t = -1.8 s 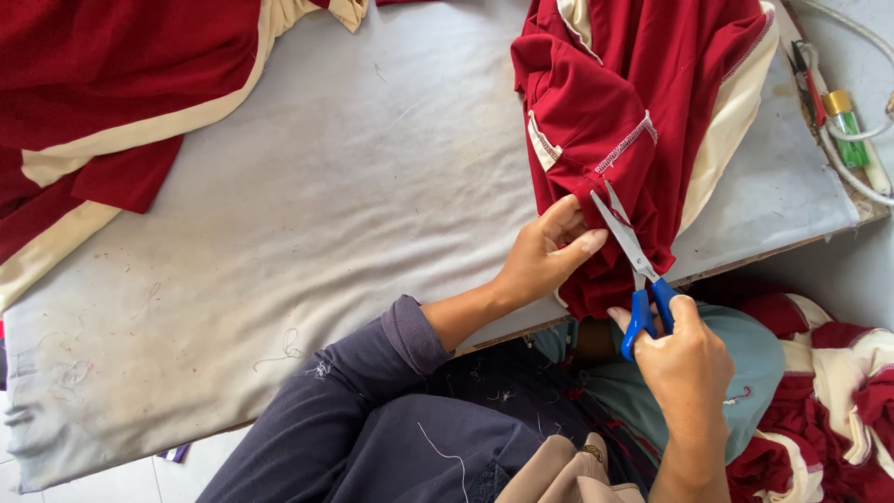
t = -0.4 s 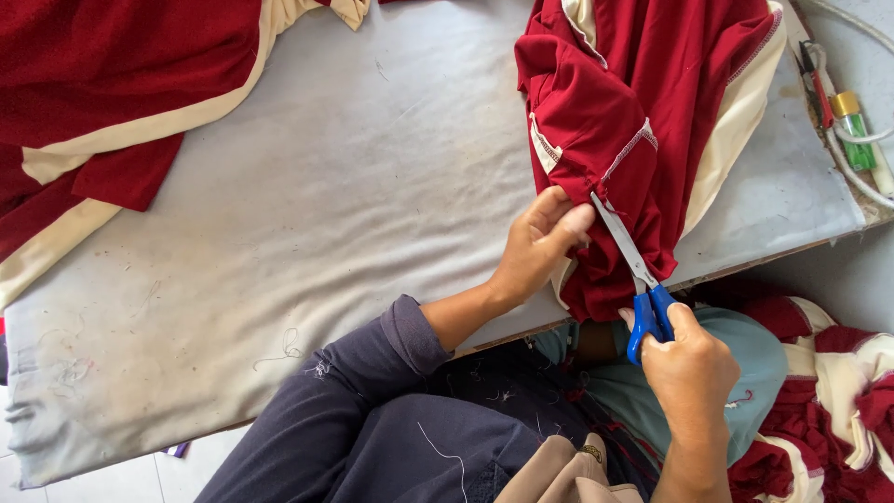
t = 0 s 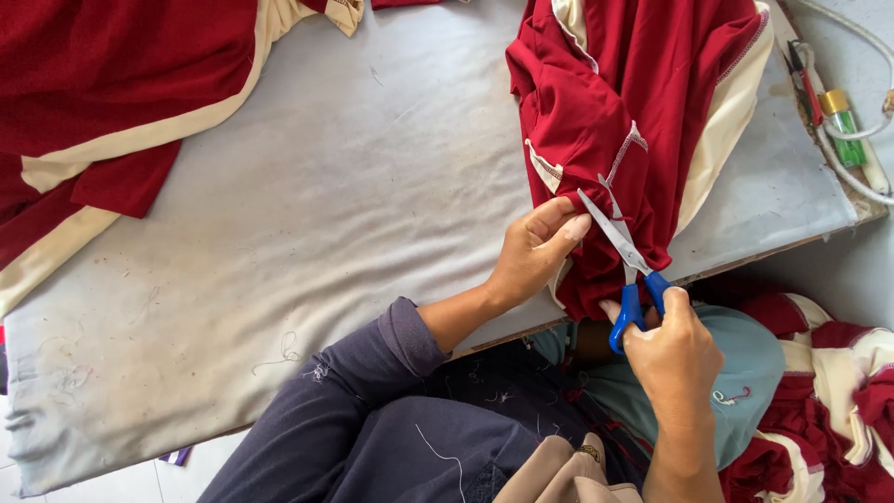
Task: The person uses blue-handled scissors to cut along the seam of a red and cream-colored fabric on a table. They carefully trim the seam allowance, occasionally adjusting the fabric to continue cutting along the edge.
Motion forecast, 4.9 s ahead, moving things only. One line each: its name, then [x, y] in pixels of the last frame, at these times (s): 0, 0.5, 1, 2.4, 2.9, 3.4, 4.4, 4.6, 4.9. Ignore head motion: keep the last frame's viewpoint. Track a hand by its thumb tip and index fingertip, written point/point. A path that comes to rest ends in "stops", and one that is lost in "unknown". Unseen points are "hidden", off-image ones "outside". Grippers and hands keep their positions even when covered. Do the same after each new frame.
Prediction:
blue-handled scissors: [633, 263] [636, 259] [635, 258] [635, 251] [631, 253] [631, 258] [667, 285] [650, 271] [643, 261]
left hand: [585, 221]/[598, 203] [580, 216]/[594, 207] [581, 212]/[590, 214] [584, 217]/[595, 208] [593, 220]/[600, 206] [592, 223]/[602, 210] [580, 216]/[568, 221] [579, 217]/[574, 219] [583, 224]/[590, 221]
right hand: [604, 311]/[656, 305] [607, 306]/[662, 291] [606, 307]/[658, 296] [609, 303]/[661, 296] [598, 306]/[655, 300] [600, 307]/[649, 302] [629, 338]/[682, 344] [623, 324]/[685, 320] [620, 307]/[682, 306]

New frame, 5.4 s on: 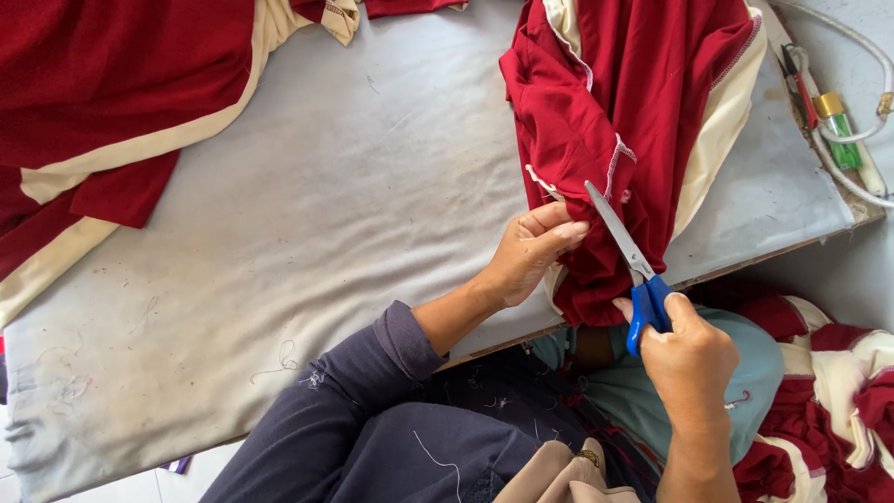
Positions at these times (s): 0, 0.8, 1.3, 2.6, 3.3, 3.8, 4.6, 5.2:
blue-handled scissors: [640, 270] [663, 277] [666, 276] [611, 266] [612, 298] [604, 284] [611, 283] [616, 290]
left hand: [586, 230]/[597, 215] [580, 225]/[564, 235] [579, 221]/[567, 232] [530, 164]/[537, 169] [556, 190]/[570, 172] [552, 218]/[568, 185] [555, 232]/[574, 188] [547, 206]/[563, 191]
right hand: [618, 308]/[661, 328] [683, 307]/[702, 325] [692, 309]/[704, 329] [555, 298]/[571, 294] [587, 346]/[627, 344] [582, 331]/[620, 331] [583, 329]/[626, 340] [597, 332]/[634, 354]

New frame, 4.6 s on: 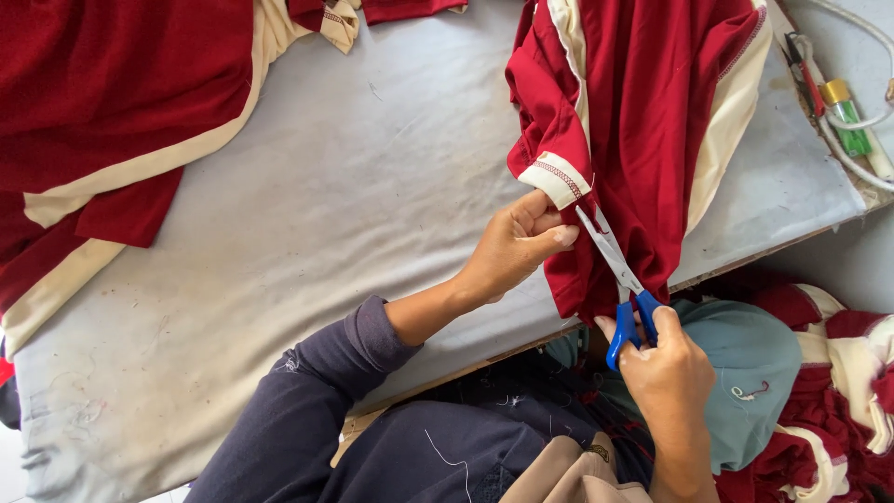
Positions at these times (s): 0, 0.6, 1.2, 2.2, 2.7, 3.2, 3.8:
blue-handled scissors: [626, 279] [632, 287] [622, 268] [614, 256] [620, 266] [612, 248] [615, 249]
left hand: [572, 232]/[589, 187] [563, 207]/[578, 191] [568, 219]/[580, 199] [568, 215]/[569, 179] [556, 202]/[555, 165] [565, 213]/[562, 172] [574, 227]/[569, 174]
right hand: [600, 327]/[645, 337] [614, 330]/[653, 350] [599, 319]/[644, 307] [588, 308]/[639, 307] [601, 310]/[646, 328] [592, 299]/[640, 296] [583, 305]/[640, 295]

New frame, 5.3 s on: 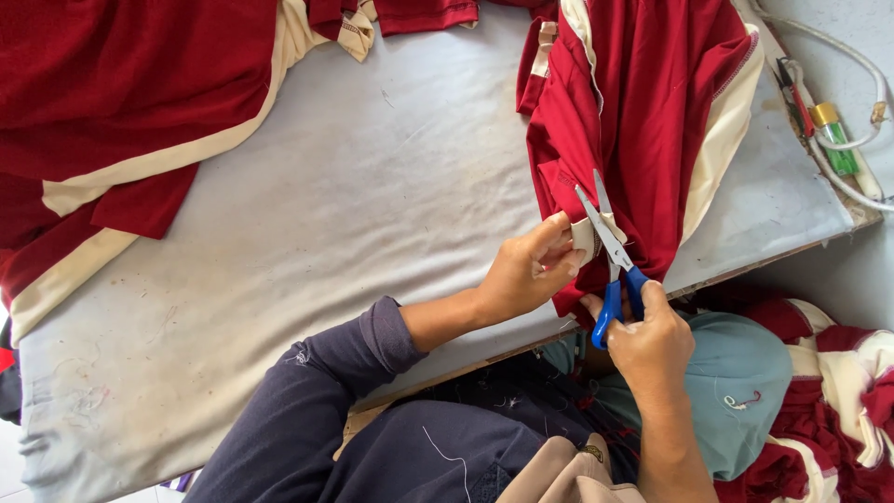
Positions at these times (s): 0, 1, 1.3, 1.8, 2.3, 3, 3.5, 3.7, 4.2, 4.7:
blue-handled scissors: [616, 256] [593, 194] [715, 335] [724, 231] [676, 199] [877, 151] [820, 198] [801, 214] [780, 239] [813, 207]
red and cream garment: [637, 140] [630, 159] [617, 174] [627, 172] [629, 151] [661, 151] [713, 114] [657, 92] [670, 92] [723, 33]
left hand: [581, 258]/[581, 211] [500, 209]/[501, 191] [494, 192]/[495, 179] [558, 218]/[553, 189] [582, 281]/[605, 249] [643, 309]/[635, 237] [623, 145]/[620, 125] [605, 80]/[551, 16] [631, 68]/[626, 43] outside
right hand: [579, 298]/[627, 305] [584, 244]/[602, 234] [663, 386]/[657, 363] [688, 289]/[673, 280] [609, 231]/[637, 225] [739, 215]/[770, 195] outside [710, 266]/[724, 250] [691, 269]/[693, 273] [714, 233]/[722, 248]

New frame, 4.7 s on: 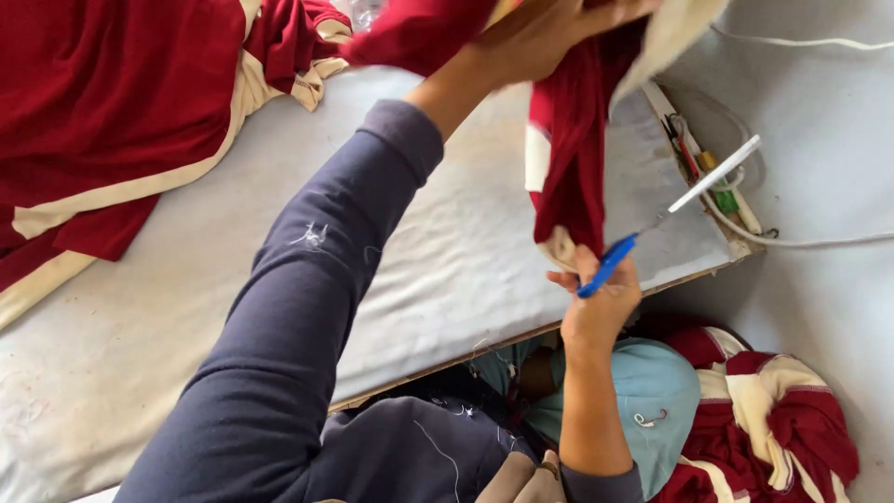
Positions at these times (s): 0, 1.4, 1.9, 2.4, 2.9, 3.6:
blue-handled scissors: [648, 228] [611, 291] [564, 332] [607, 337] [645, 322] [649, 329]
red and cream garment: [573, 91] [539, 142] [522, 175] [525, 186] [538, 181] [522, 173]
left hand: [547, 40]/[639, 20] [349, 117]/[385, 105] [438, 209]/[447, 203] [517, 298]/[516, 305] [475, 236]/[481, 234] [476, 249]/[491, 247]
right hand: [579, 250]/[586, 263] [564, 318]/[559, 329] [528, 365]/[531, 364] [553, 344]/[555, 342] [575, 326]/[585, 327] [587, 336]/[606, 342]

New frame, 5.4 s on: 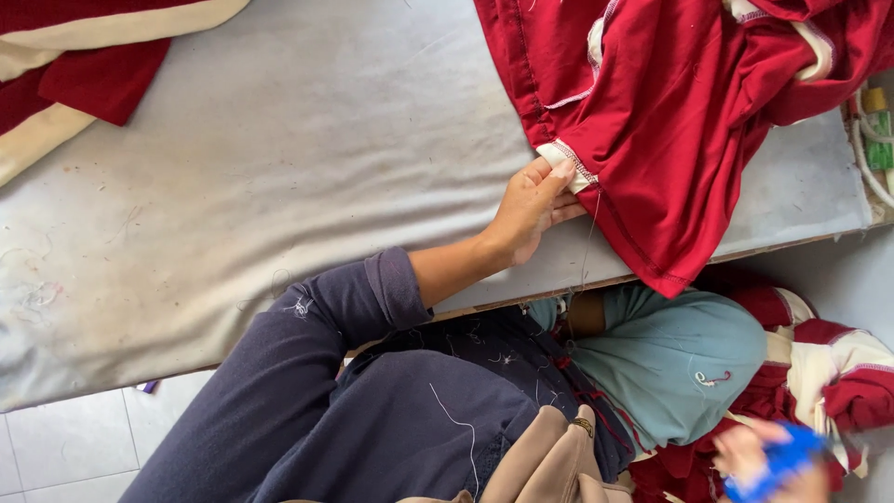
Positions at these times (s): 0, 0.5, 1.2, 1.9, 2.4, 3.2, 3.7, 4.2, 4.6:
blue-handled scissors: hidden [652, 274] [644, 270] [595, 227] [749, 254] [670, 304] [656, 290] [660, 285] [655, 274]
red and cream garment: [670, 105] [662, 89] [660, 89] [666, 84] [669, 95] [662, 93] [674, 94] stops
left hand: [571, 163]/[583, 160] [570, 163]/[580, 165] [570, 163]/[586, 164] [596, 195]/[602, 174] [628, 262]/[627, 239] [604, 210]/[613, 186] [597, 198]/[607, 192] [601, 203]/[614, 191] [601, 214]/[622, 193]

